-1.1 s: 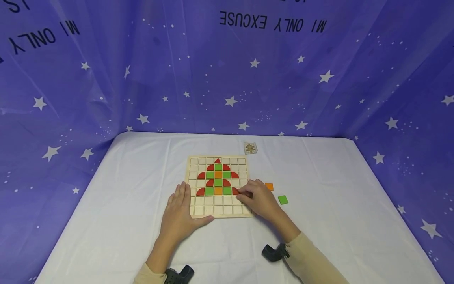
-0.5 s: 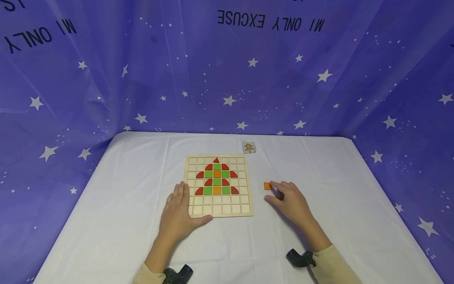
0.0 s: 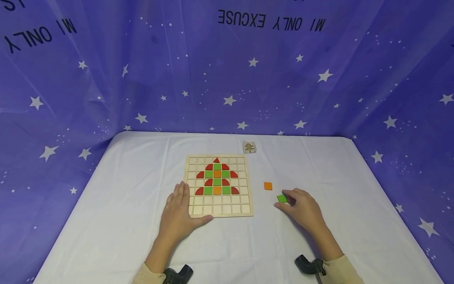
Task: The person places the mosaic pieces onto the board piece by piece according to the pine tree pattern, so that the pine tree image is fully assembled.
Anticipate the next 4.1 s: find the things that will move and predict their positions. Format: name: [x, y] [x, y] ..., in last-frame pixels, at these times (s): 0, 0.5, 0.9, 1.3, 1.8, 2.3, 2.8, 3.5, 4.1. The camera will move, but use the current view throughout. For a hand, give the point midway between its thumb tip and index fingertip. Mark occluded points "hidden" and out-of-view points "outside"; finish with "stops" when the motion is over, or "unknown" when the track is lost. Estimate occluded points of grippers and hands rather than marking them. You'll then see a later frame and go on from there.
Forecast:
green square mosaic tile: [282, 199] [279, 198] [278, 197] [273, 195] [243, 191] [221, 199] stops
right hand: [279, 201] [278, 199] [277, 199] [272, 198] [241, 194] [218, 202] [215, 204] [215, 203] [228, 196]

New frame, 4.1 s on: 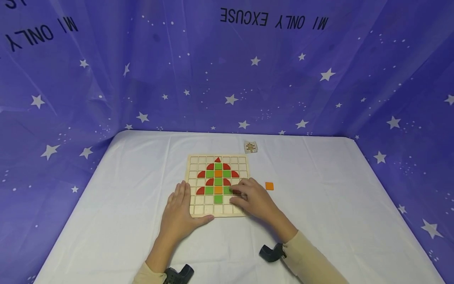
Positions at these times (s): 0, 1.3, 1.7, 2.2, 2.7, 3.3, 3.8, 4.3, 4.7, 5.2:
orange square mosaic tile: [270, 186] [267, 187] [267, 189] [253, 188] [220, 205] [217, 208] stops
right hand: [229, 196] [265, 189] [265, 191] [250, 191] [217, 208] [214, 211] stops

